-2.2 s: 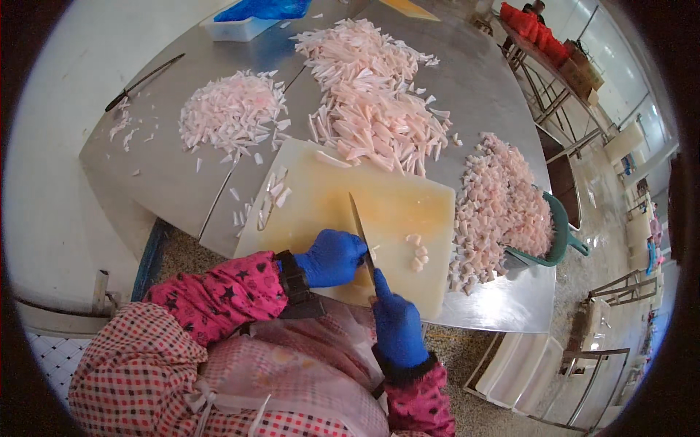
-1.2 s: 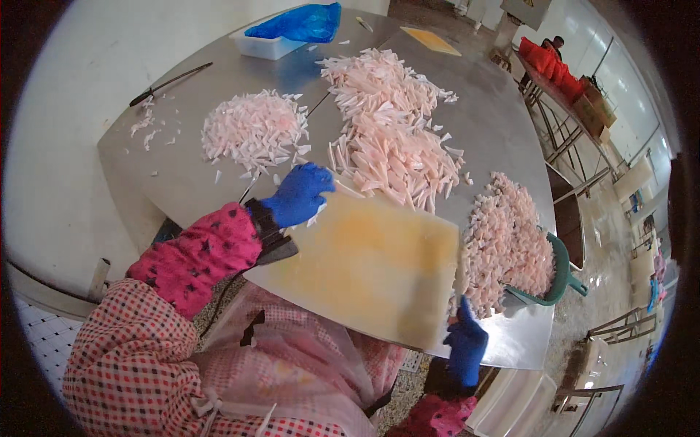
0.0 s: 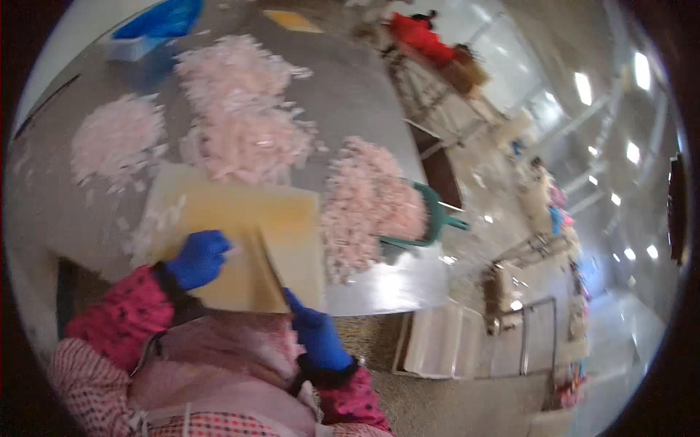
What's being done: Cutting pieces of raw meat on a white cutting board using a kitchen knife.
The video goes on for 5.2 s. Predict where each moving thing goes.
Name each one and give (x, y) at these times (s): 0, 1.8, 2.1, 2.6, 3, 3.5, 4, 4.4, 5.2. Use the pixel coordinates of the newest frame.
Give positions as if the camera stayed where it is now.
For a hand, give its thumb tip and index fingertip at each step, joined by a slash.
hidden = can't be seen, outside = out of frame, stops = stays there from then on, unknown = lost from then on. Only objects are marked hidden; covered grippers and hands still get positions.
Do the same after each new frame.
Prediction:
kitchen knife: (273, 268) (253, 260) (264, 268) (276, 250) (266, 297) (293, 247) stops
long pale meat strip: (231, 251) (231, 258) (241, 254) (252, 264) hidden hidden hidden hidden hidden
left hand: (223, 256)/(225, 252) (215, 267)/(218, 262) (236, 265)/(241, 258) (245, 267)/(246, 265) (245, 269)/(241, 266) (191, 202)/(202, 190) (242, 190)/(256, 185) (205, 210)/(214, 198) (224, 244)/(226, 241)
right hand: (296, 328)/(289, 295) (272, 309)/(268, 281) (289, 321)/(283, 292) (292, 300)/(285, 272) (297, 350)/(285, 320) (300, 300)/(306, 271) stops

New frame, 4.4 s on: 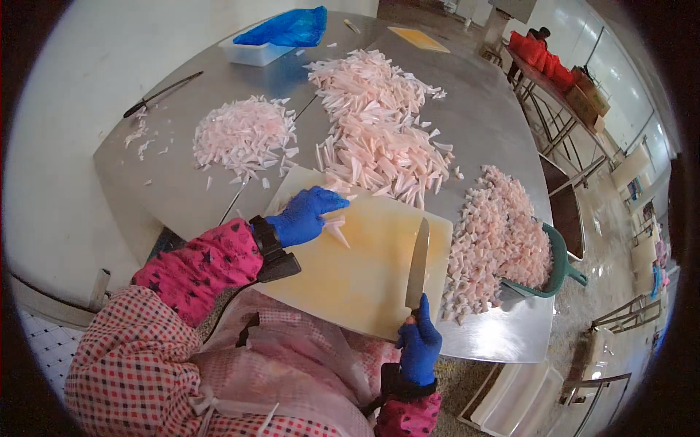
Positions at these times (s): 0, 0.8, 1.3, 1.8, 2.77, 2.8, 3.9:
kitchen knife: (417, 273) (412, 272) (375, 309) (367, 283) (385, 308) (384, 307) (377, 277)
left hand: (332, 218)/(344, 209) (346, 256)/(348, 254) (352, 274)/(356, 271) (351, 283)/(354, 282) (361, 276)/(366, 272) (362, 276)/(367, 272) (361, 289)/(360, 280)
right hand: (408, 324)/(423, 299) (407, 327)/(419, 299) (381, 370)/(387, 340) (380, 346)/(380, 312) (395, 375)/(398, 340) (395, 372)/(397, 337) (386, 327)/(389, 303)

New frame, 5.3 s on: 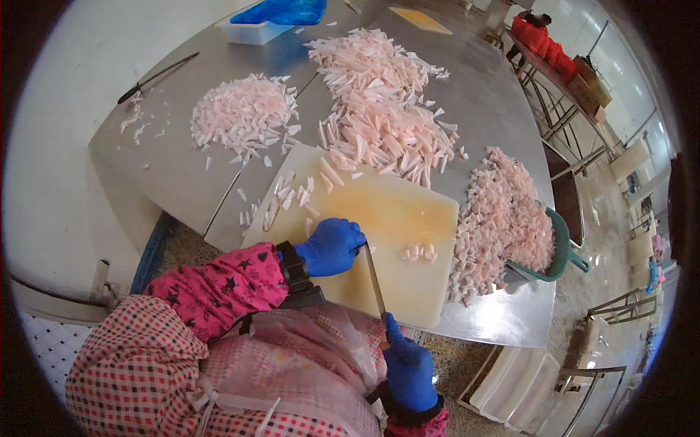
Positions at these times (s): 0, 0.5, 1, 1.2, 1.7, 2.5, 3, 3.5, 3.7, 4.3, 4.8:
kitchen knife: (376, 286) (402, 258) (406, 257) (405, 258) (387, 280) (378, 249) (388, 284) (390, 254) (411, 250) stops
thick pink meat strip: (331, 173) (331, 173) (365, 211) (382, 242) hidden hidden hidden hidden hidden hidden hidden
pink meat piece: hidden hidden hidden hidden hidden hidden hidden (343, 162) (343, 162) (343, 162) (343, 196)
left hand: (355, 251)/(354, 249) (343, 231)/(354, 217) (358, 215)/(368, 212) (378, 243)/(386, 234) (362, 254)/(362, 251) (358, 258)/(361, 255) (359, 257)/(358, 254) (352, 264)/(358, 256) (359, 277)/(370, 269) (289, 166)/(293, 163) (338, 196)/(339, 195)
right hand: (387, 348)/(392, 316) (404, 310)/(409, 285) (407, 308)/(416, 285) (406, 309)/(416, 285) (399, 346)/(403, 311) (383, 301)/(388, 273) (403, 346)/(407, 313) (398, 309)/(403, 281) (408, 307)/(419, 280) stops

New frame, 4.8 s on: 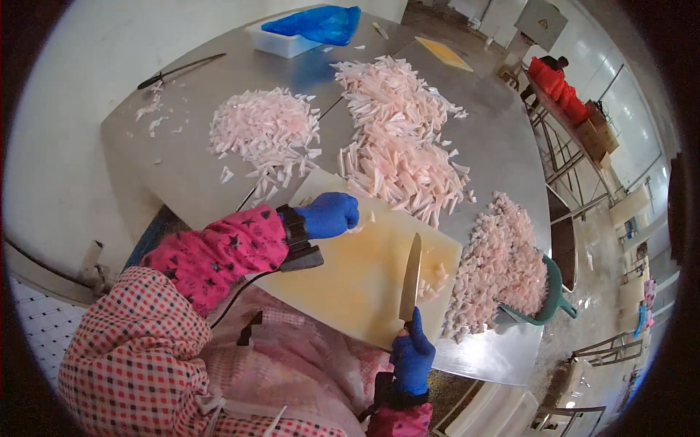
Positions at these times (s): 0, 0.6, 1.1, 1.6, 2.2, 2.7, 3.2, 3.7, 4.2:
kitchen knife: (410, 284) (407, 284) (403, 285) (381, 300) (380, 300) (376, 298) (384, 295) stops
pink meat piece: (355, 226) (363, 242) (345, 268) (339, 274) (343, 277) (338, 265) (339, 263) (349, 235) (346, 210)
left hand: (348, 225)/(350, 224) (357, 240)/(361, 236) (337, 268)/(340, 266) (331, 272)/(343, 268) (331, 272)/(332, 267) (333, 259)/(328, 252) (333, 254)/(327, 248) (345, 223)/(338, 218) (338, 191)/(338, 191)
right hand: (402, 336)/(414, 314) (401, 340)/(412, 313) (396, 336)/(408, 315) (387, 366)/(391, 338) (384, 366)/(391, 335) (374, 356)/(386, 327) (374, 355)/(388, 326) (369, 357)/(383, 327) (368, 353)/(384, 327)

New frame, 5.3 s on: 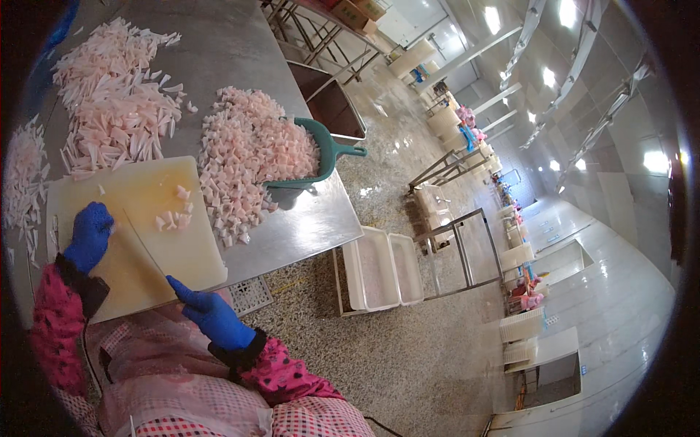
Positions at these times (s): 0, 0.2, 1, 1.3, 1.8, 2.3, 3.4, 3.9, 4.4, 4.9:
kitchen knife: (149, 251) (151, 256) (149, 285) (143, 285) (132, 275) (153, 223) (151, 228) (129, 256) (131, 258) (138, 235)
pink meat piece: (113, 228) (122, 260) (121, 253) (120, 260) (128, 275) (138, 289) (142, 268) stops
left hand: (110, 227)/(103, 227) (115, 258)/(112, 257) (118, 269)/(118, 263) (116, 266)/(114, 264) (121, 280)/(118, 280) (117, 255)/(114, 247) (133, 278)/(128, 275) (137, 279)/(131, 274) stops
right hand: (187, 309)/(173, 277) (190, 310)/(175, 281) (210, 334)/(184, 305) (204, 331)/(176, 303) (174, 308)/(149, 283) (180, 270)/(175, 249) (181, 273)/(174, 250) (181, 310)/(157, 281) (189, 310)/(161, 281) (172, 287)/(161, 260)

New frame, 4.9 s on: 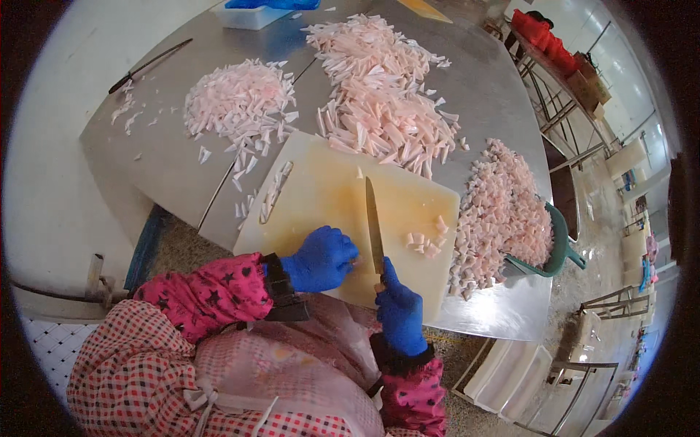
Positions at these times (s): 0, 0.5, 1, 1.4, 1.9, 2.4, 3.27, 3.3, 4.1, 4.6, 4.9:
kitchen knife: (375, 234) (363, 250) (345, 229) (368, 257) (354, 266) (472, 215) (415, 223) (415, 224) (403, 224) (419, 229) (420, 230)
left hand: (350, 269)/(350, 260) (346, 268)/(343, 261) (339, 254)/(335, 250) (329, 247)/(324, 243) (299, 238)/(296, 235) (309, 224)/(310, 223) (328, 152)/(343, 140) (329, 153)/(344, 141) (347, 212)/(347, 209) (327, 178)/(339, 174) (328, 156)/(342, 154)
right hand: (378, 295)/(383, 267) (376, 315)/(374, 280) (356, 288)/(358, 262) (378, 311)/(388, 285) (383, 313)/(384, 289) (461, 253)/(465, 236) (411, 270)/(416, 251) (411, 270)/(416, 251) (400, 273)/(408, 251) (417, 280)/(424, 257) (420, 279)/(426, 258)

